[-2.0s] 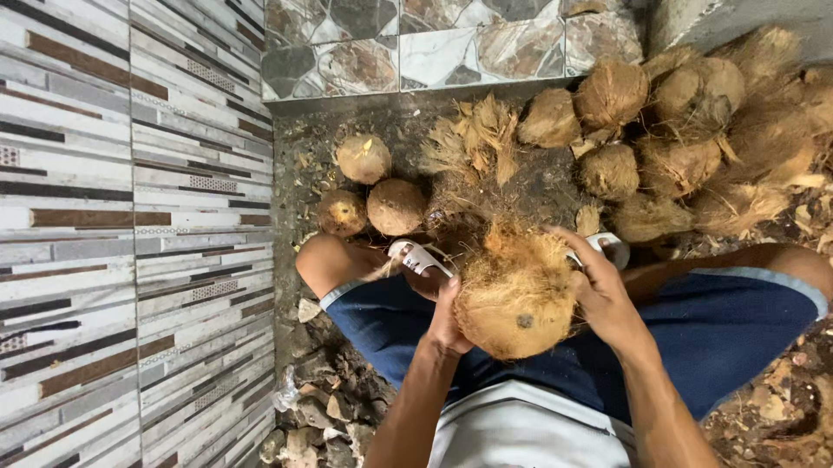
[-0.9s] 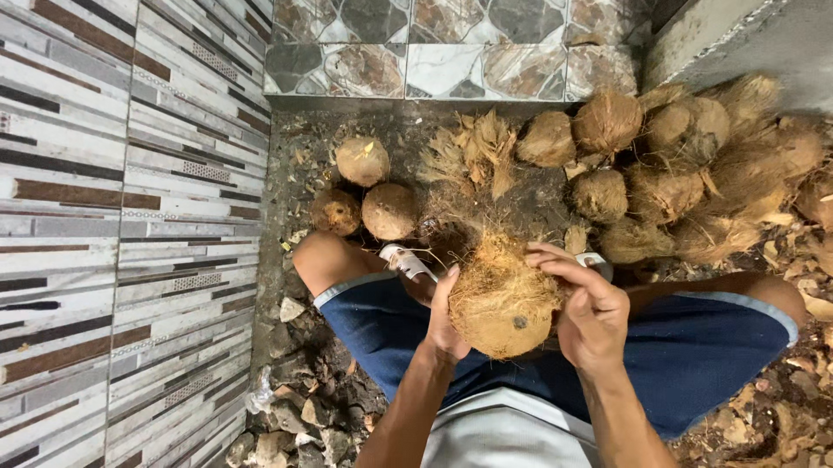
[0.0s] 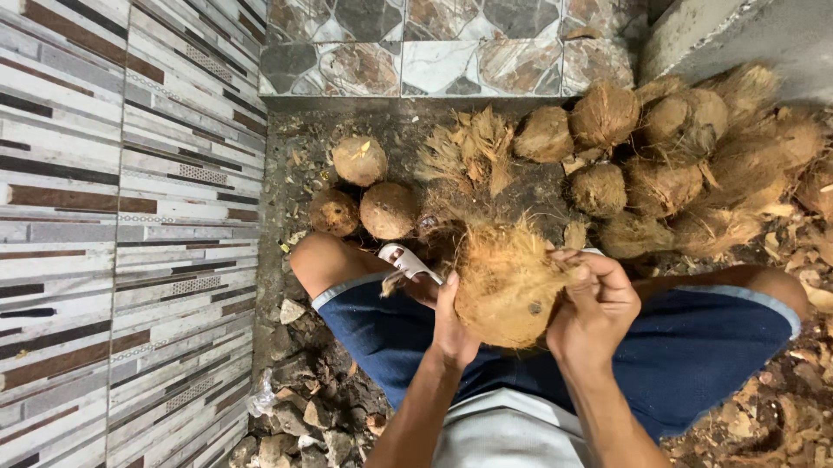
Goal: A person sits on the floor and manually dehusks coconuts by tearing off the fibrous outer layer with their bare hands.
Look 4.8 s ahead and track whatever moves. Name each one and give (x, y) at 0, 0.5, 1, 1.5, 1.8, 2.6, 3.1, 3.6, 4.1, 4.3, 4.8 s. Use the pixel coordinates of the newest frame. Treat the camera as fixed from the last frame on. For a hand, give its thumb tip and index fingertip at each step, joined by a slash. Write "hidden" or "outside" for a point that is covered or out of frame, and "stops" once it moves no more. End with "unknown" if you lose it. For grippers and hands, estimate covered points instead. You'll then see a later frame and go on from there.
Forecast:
partly husked coconut: (508, 291) (493, 297) (491, 300) (486, 298) (486, 298) (487, 299) (499, 309) (492, 306) (492, 309) (490, 306) (494, 312)
left hand: (462, 277)/(485, 262) (450, 255)/(493, 256) (463, 254)/(498, 257) (449, 258)/(487, 259) (447, 262)/(487, 262) (461, 261)/(496, 260) (462, 268)/(497, 266) (451, 269)/(489, 266) (454, 275)/(493, 271) stops
right hand: (582, 268)/(572, 271) (516, 323)/(506, 292) (541, 286)/(527, 294) (519, 321)/(527, 302) (504, 316)/(515, 305) (519, 300)/(514, 302) (568, 276)/(553, 292) (512, 322)/(519, 294) (528, 288)/(521, 290) (524, 326)/(519, 294) (554, 300)/(538, 311)

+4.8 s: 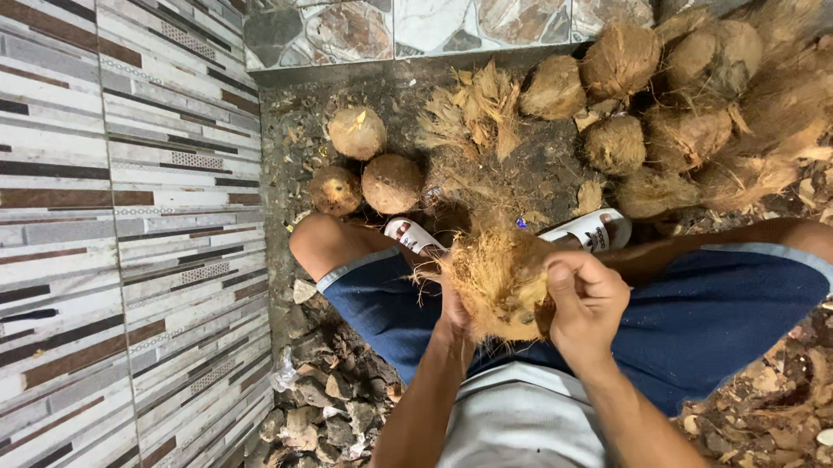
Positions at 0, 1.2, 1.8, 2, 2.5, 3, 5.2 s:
partly husked coconut: (501, 286) (495, 282) (504, 290) (504, 294) (503, 317) (447, 280) (485, 349)
tuft of coconut husk fiber: hidden hidden (604, 231) (606, 236) (712, 203) (736, 214) hidden
left hand: (454, 251)/(498, 243) (452, 248)/(500, 242) (464, 254)/(516, 249) (467, 258)/(520, 253) (464, 365)/(478, 272) (405, 287)/(414, 297) (434, 286)/(440, 287)
right hand: (562, 273)/(546, 285) (508, 322)/(507, 300) (615, 235)/(593, 258) (619, 241)/(591, 265) (735, 204)/(711, 216) (740, 218)/(716, 235) (459, 102)/(505, 70)

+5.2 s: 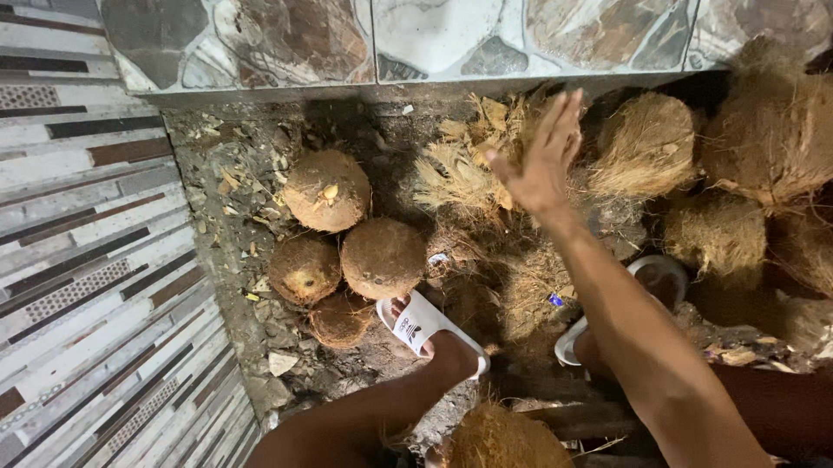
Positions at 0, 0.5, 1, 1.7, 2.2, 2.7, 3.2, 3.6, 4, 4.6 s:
partly husked coconut: (505, 442) (510, 461) (535, 425) outside outside outside outside outside outside outside
left hand: (441, 352)/(448, 345) (429, 355)/(435, 346) (472, 388)/(510, 367) outside/(526, 415) outside outside outside outside outside outside/(575, 467)
right hand: (486, 157)/(564, 101) (477, 181)/(536, 105) (649, 392)/(541, 342) outside outside outside outside outside outside outside

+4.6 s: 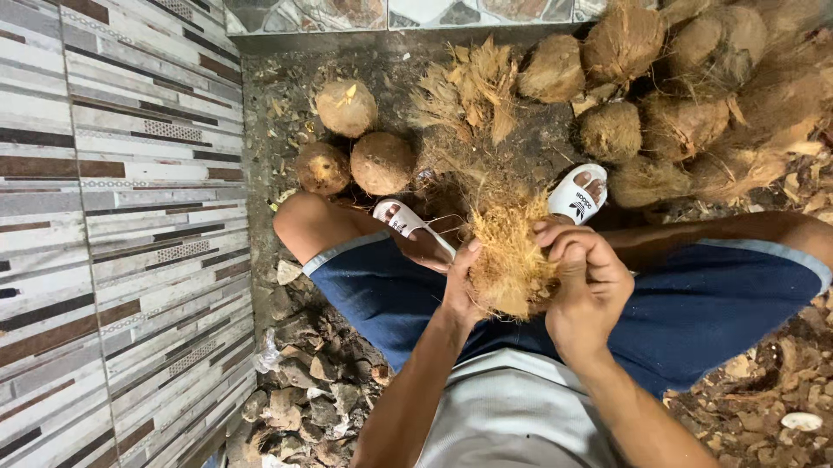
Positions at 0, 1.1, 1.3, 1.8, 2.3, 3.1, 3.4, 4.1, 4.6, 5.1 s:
partly husked coconut: (512, 263) (510, 259) (504, 263) (503, 273) (512, 270) (501, 258) (497, 257) (492, 246) (519, 237) (514, 266)
left hand: (485, 243)/(502, 228) (485, 254)/(486, 245) (484, 258)/(483, 242) (481, 272)/(484, 242) (474, 287)/(477, 238) (461, 238)/(494, 234) (461, 238)/(491, 227) (466, 248)/(482, 208) (536, 301)/(479, 183) (518, 254)/(497, 195)
right hand: (575, 245)/(548, 271) (565, 245)/(550, 276) (551, 279)/(538, 300) (568, 288)/(539, 315) (602, 262)/(576, 305) (526, 277)/(509, 230) (542, 238)/(523, 253) (526, 263)/(500, 247) (593, 223)/(559, 246) (538, 277)/(522, 253)

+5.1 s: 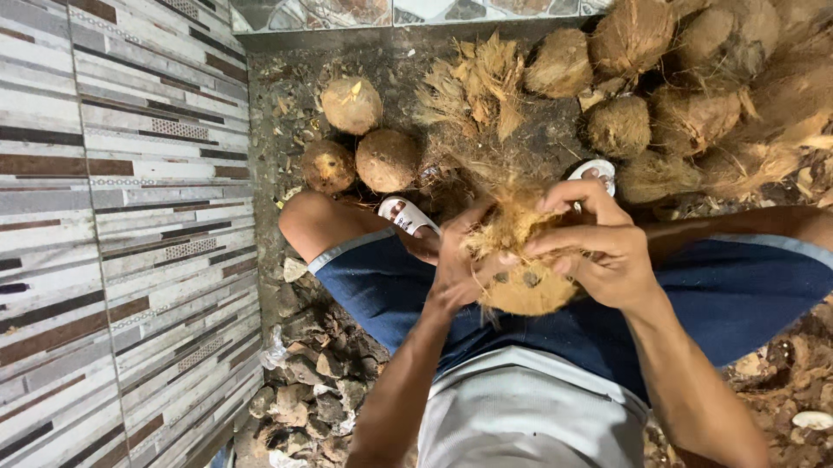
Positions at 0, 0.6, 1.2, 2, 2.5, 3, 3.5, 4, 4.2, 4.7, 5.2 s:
partly husked coconut: (525, 263) (511, 279) (517, 282) (518, 282) (521, 280) (512, 281) (514, 280) (512, 279) (513, 280) (512, 274) (510, 272)
left hand: (529, 251)/(507, 191) (515, 272)/(493, 269) (524, 255)/(510, 246) (536, 241)/(513, 235) (535, 254)/(526, 252) (522, 251)/(526, 248) (529, 247)/(518, 254) (528, 235)/(505, 255) (532, 237)/(503, 262) (520, 241)/(498, 274) (512, 229)/(505, 264)
right hand: (549, 274)/(532, 250) (538, 241)/(543, 262) (532, 270)/(524, 267) (564, 261)/(562, 291) (547, 274)/(535, 267) (536, 261)/(538, 291) (530, 270)/(519, 251) (515, 265)/(519, 271) (528, 257)/(530, 263) (531, 260)/(540, 261) (525, 237)/(536, 271)

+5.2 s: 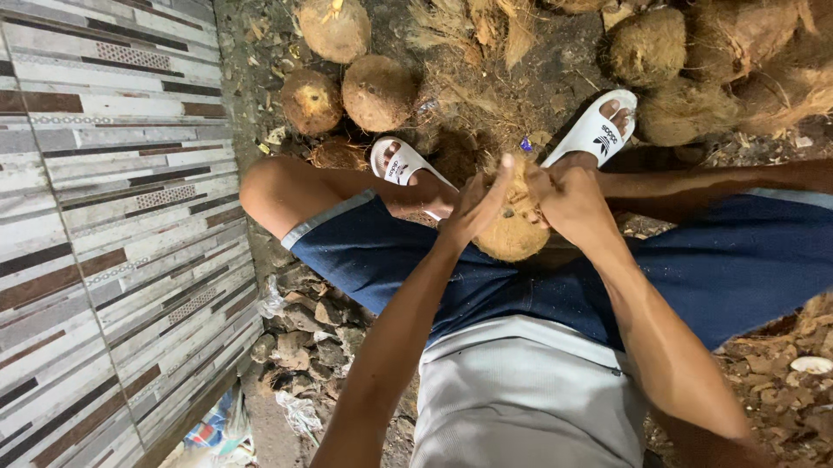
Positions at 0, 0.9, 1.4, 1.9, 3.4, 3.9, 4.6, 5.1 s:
left hand: (516, 171)/(506, 210) (531, 175)/(501, 193) (541, 181)/(517, 218) (534, 173)/(509, 219) (545, 185)/(518, 207) (544, 190)/(521, 206) (537, 197)/(521, 214) (553, 180)/(513, 220)
right hand: (529, 180)/(541, 218) (536, 199)/(539, 227) (546, 188)/(552, 201) (534, 198)/(544, 229) (546, 208)/(546, 214) (538, 218)/(552, 251) (533, 200)/(547, 216) (545, 202)/(547, 233)

